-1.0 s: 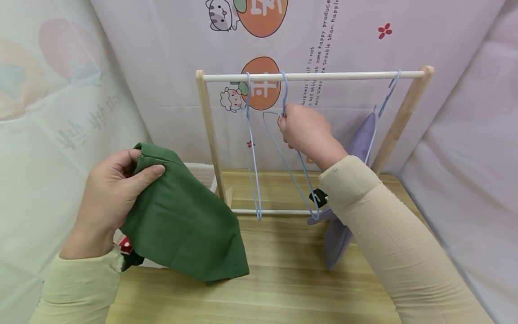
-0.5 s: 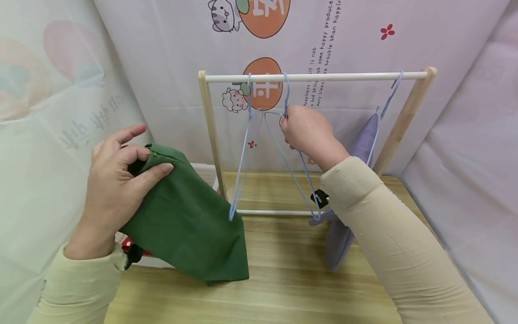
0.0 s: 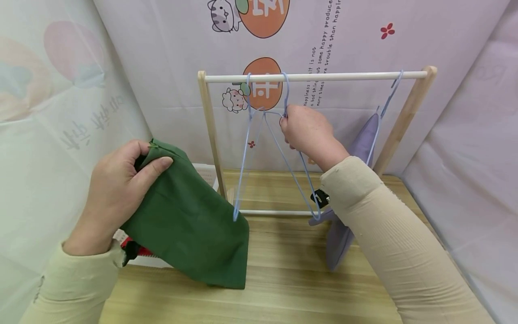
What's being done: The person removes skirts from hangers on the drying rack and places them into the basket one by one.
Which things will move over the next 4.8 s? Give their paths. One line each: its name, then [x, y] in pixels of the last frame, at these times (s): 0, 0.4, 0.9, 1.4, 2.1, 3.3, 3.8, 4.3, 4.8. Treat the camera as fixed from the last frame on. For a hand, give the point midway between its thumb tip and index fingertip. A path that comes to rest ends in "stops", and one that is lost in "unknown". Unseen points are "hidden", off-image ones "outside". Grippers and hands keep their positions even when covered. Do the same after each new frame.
green skirt: [188, 221] [185, 218] [178, 221] [175, 216] [163, 210] [151, 164] [151, 145] [155, 141] [163, 135]
left hand: [165, 163] [158, 148] [175, 152] [172, 149] [152, 130] [118, 94] [119, 81] [127, 77] [131, 69]

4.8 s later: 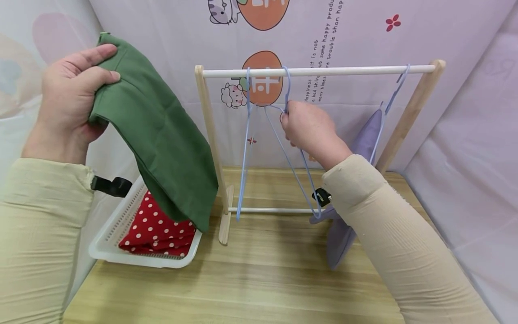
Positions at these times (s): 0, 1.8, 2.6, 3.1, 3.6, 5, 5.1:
green skirt: [159, 133] hidden [143, 193] [148, 202] [156, 206] [170, 218] [170, 218]

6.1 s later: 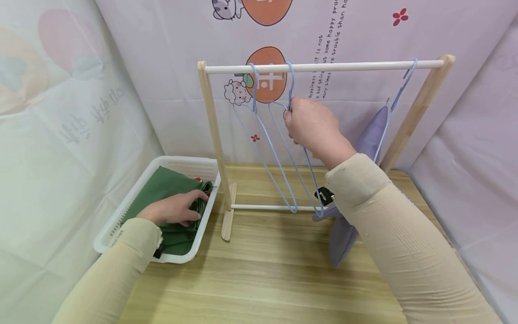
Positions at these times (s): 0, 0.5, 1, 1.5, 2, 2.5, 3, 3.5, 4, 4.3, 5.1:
green skirt: [166, 202] [164, 200] [164, 197] [163, 196] [162, 197] [149, 202] stops
left hand: [209, 207] [207, 198] [207, 197] [208, 199] [208, 196] [209, 187] [210, 171] [218, 155] [225, 139] stops

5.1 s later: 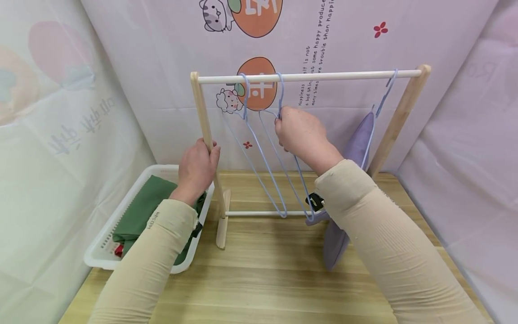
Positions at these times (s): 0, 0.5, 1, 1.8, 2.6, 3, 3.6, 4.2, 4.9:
purple skirt: [335, 231] [335, 231] [335, 231] [335, 231] [335, 231] [335, 231] [335, 231] [335, 231] [343, 190]
right hand: [285, 124] [285, 124] [284, 125] [297, 115] [330, 102] [350, 96] [376, 105] [377, 127] [374, 132]

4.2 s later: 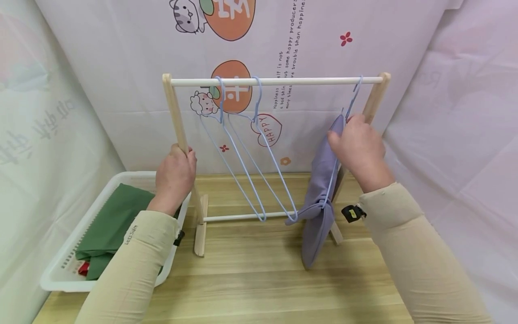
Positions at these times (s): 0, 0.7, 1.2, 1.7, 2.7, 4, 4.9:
purple skirt: [321, 192] [320, 190] [318, 189] [315, 189] [311, 189] [305, 190] [301, 191]
light blue hanger: [346, 120] [344, 120] [341, 120] [338, 121] [332, 120] [325, 119] [318, 119]
right hand: [346, 129] [344, 133] [344, 132] [340, 131] [335, 124] [326, 125] [320, 126]

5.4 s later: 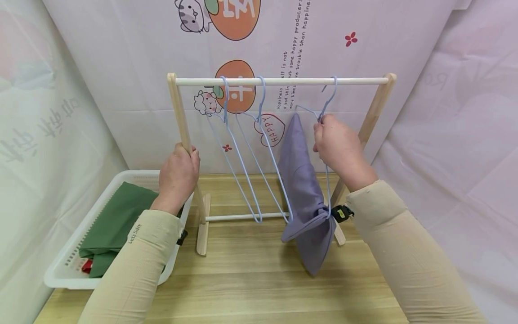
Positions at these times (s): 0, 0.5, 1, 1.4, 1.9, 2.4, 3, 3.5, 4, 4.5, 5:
purple skirt: [303, 192] [302, 193] [301, 193] [299, 193] [297, 193] [294, 193] [293, 193] [292, 193] stops
light blue hanger: [319, 120] [316, 120] [313, 120] [311, 120] [309, 120] [306, 121] [304, 120] [301, 120] stops
right hand: [321, 128] [319, 128] [317, 128] [315, 128] [313, 128] [311, 129] [308, 129] [306, 129] [305, 129] stops

